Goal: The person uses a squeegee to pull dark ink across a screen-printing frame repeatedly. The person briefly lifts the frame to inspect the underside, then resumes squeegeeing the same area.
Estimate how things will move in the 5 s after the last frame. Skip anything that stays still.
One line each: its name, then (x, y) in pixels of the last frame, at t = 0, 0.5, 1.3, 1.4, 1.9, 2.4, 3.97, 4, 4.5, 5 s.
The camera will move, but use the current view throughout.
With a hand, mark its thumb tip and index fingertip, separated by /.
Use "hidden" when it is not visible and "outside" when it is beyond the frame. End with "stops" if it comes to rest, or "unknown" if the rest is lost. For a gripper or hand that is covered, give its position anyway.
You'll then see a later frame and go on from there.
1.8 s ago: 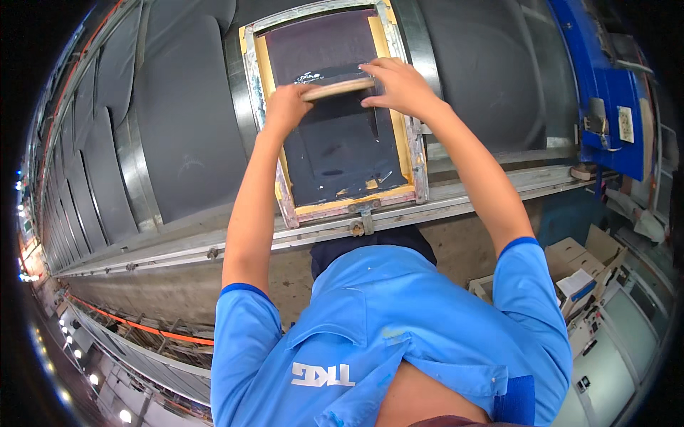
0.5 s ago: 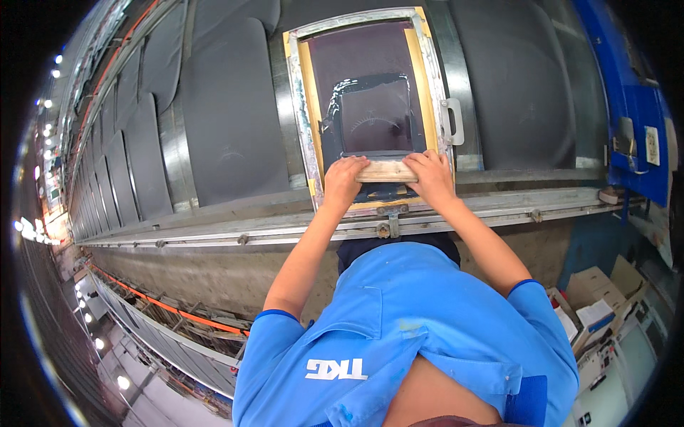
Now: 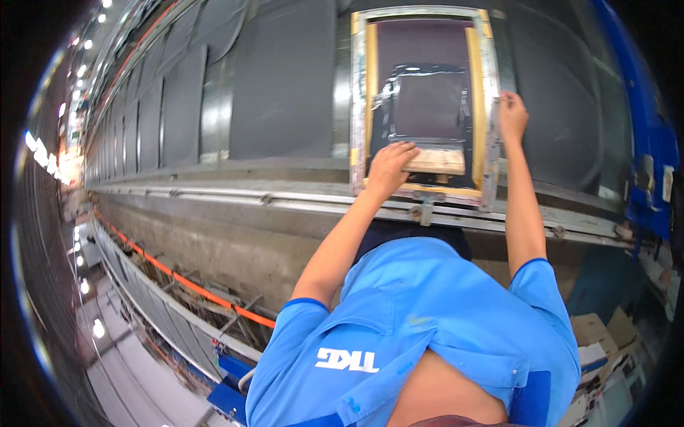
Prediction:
wooden squeegee: (430, 160) (302, 150) (286, 106) (291, 90) (288, 128) (290, 134) (190, 162) (190, 161) (197, 156) (194, 131)
metal screen-printing frame: (423, 106) (299, 103) (288, 103) (288, 103) (288, 103) (288, 103) (191, 123) (192, 122) (200, 126) (202, 125)
left hand: (404, 169)/(416, 149) (285, 162)/(291, 145) (267, 112)/(277, 102) (268, 99)/(279, 90) (269, 129)/(278, 118) (270, 134)/(280, 126) (181, 175)/(182, 163) (181, 175)/(181, 163) (185, 166)/(187, 154) (187, 136)/(190, 127)
right hand: (503, 93)/(504, 93) (367, 86)/(371, 86) (300, 101)/(311, 83) (303, 99)/(306, 82) (308, 132)/(303, 116) (308, 142)/(305, 127) (208, 115)/(210, 113) (208, 113)/(210, 111) (214, 117)/(220, 112) (203, 132)/(202, 128)

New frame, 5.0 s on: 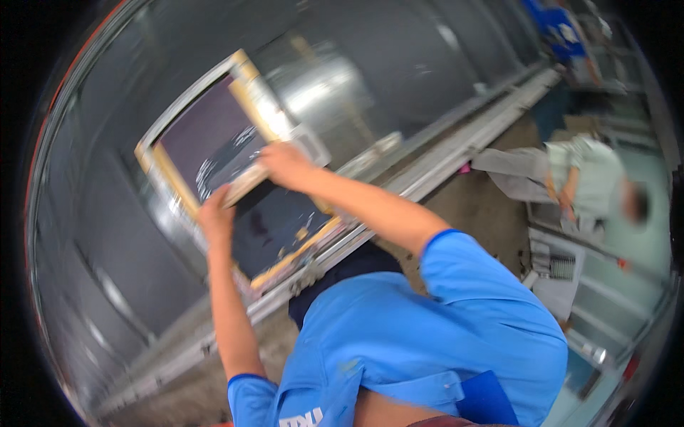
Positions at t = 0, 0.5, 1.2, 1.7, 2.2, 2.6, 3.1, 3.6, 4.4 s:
wooden squeegee: (246, 183) (229, 153) (274, 222) (262, 246) (185, 308) (192, 318) (151, 270) (142, 264) (140, 258)
metal screen-printing frame: (242, 174) (242, 174) (242, 174) (220, 188) (149, 265) (155, 263) (149, 270) (149, 270) (153, 265)
left hand: (228, 205)/(227, 186) (213, 182)/(212, 162) (259, 247)/(256, 228) (251, 271)/(242, 251) (181, 326)/(173, 313) (184, 330)/(178, 318) (146, 285)/(142, 273) (138, 280)/(133, 269) (141, 278)/(135, 268)
right hand: (274, 170)/(266, 165) (258, 147)/(248, 138) (307, 148)/(309, 130) (271, 126)/(272, 121) (171, 231)/(173, 225) (177, 229)/(180, 220) (166, 267)/(154, 257) (156, 257)/(145, 251) (181, 235)/(184, 217)

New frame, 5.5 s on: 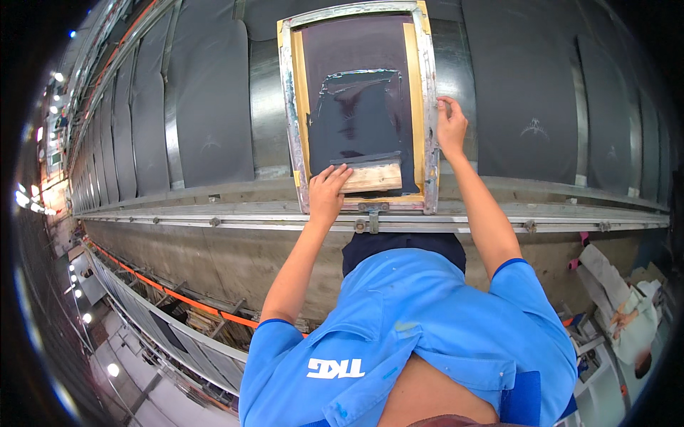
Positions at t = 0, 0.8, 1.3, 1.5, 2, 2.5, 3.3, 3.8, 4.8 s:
wooden squeegee: (369, 176) (368, 91) (366, 127) (367, 88) (366, 151) (358, 123) (225, 181) (226, 170) (219, 117)
metal screen-printing frame: (360, 107) (360, 109) (360, 109) (360, 109) (360, 109) (362, 105) (218, 132) (219, 135) (211, 136)
left hand: (339, 192)/(351, 170) (336, 103)/(346, 87) (334, 135)/(346, 119) (334, 101)/(343, 87) (336, 157)/(347, 141) (331, 144)/(339, 121) (212, 196)/(212, 179) (211, 181)/(213, 168) (208, 127)/(209, 117)
right hand: (442, 102)/(441, 100) (391, 104)/(388, 83) (398, 134)/(390, 115) (396, 98)/(388, 82) (404, 155)/(410, 135) (441, 89)/(442, 86) (263, 114)/(268, 112) (257, 121)/(265, 111) (233, 121)/(228, 110)

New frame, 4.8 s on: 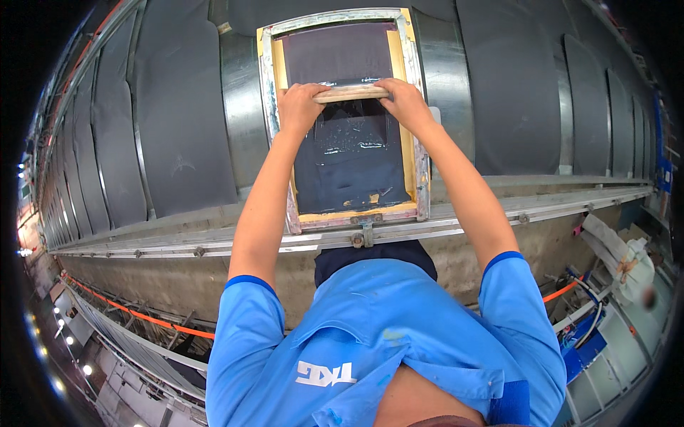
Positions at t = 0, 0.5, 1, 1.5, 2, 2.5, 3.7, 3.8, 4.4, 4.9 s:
wooden squeegee: (352, 93) (353, 168) (343, 123) (244, 204) (208, 226) (188, 141) (209, 200) (206, 189) (198, 191) (147, 220)
metal screen-printing frame: (346, 118) (346, 118) (347, 115) (222, 143) (196, 154) (185, 158) (185, 158) (185, 158) (185, 156) (131, 180)
left hand: (320, 106)/(326, 91) (319, 174)/(331, 159) (315, 144)/(324, 122) (226, 221)/(227, 201) (195, 236)/(194, 221) (179, 154)/(181, 141) (191, 202)/(195, 191) (188, 194)/(191, 181) (186, 205)/(184, 189) (143, 231)/(139, 219)
right hand: (383, 102)/(377, 87) (391, 176)/(393, 152) (426, 94)/(425, 91) (294, 112)/(297, 108) (248, 129)/(253, 124) (200, 144)/(199, 126) (226, 204)/(220, 187) (227, 187)/(232, 169) (234, 125)/(239, 118) (155, 162)/(159, 157)

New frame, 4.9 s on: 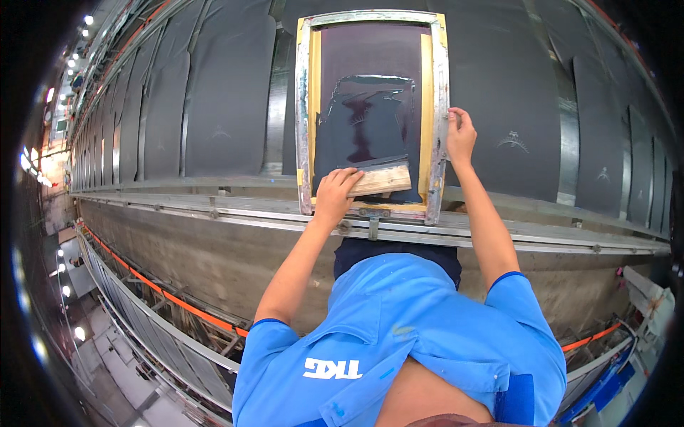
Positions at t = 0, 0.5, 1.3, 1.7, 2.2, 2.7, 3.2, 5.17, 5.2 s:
wooden squeegee: (377, 179) (349, 200) (359, 163) (366, 91) (360, 171) (345, 174) (240, 175) (229, 150) (229, 157)
metal screen-printing frame: (372, 112) (356, 119) (351, 116) (351, 116) (351, 116) (336, 113) (231, 124) (229, 131) (229, 131)
left hand: (349, 193)/(362, 172) (321, 205)/(336, 189) (329, 163)/(342, 149) (336, 99)/(344, 88) (332, 175)/(341, 161) (317, 185)/(322, 167) (225, 187)/(227, 171) (216, 152)/(222, 138) (216, 162)/(221, 147)
right hand: (453, 113)/(452, 111) (432, 116)/(434, 114) (386, 174)/(383, 153) (393, 103)/(389, 90) (408, 157)/(416, 138) (418, 96)/(422, 95) (285, 109)/(291, 108) (244, 151)/(238, 138) (244, 161)/(237, 148)

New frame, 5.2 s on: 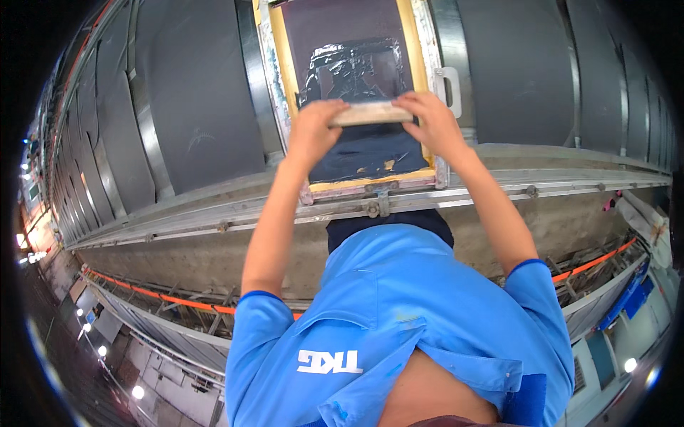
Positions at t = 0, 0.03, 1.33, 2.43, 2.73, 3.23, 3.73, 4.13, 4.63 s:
wooden squeegee: (370, 113) (371, 123) (358, 54) (357, 115) (285, 168) (232, 188) (207, 122) (225, 161) (213, 103)
metal screen-printing frame: (354, 85) (354, 85) (354, 85) (349, 73) (261, 95) (221, 115) (217, 124) stops
left hand: (333, 120)/(344, 97) (334, 134)/(345, 111) (324, 70)/(332, 51) (324, 139)/(334, 116) (265, 190)/(266, 169) (218, 208)/(217, 190) (196, 136)/(199, 125) (208, 169)/(212, 156) (196, 117)/(199, 106)
right hand: (404, 114)/(395, 96) (405, 128)/(395, 110) (396, 64)/(388, 47) (437, 49)/(438, 46) (341, 61)/(343, 57) (271, 91)/(277, 87) (218, 116)/(224, 94) (249, 162)/(235, 147) (235, 105)/(228, 93)

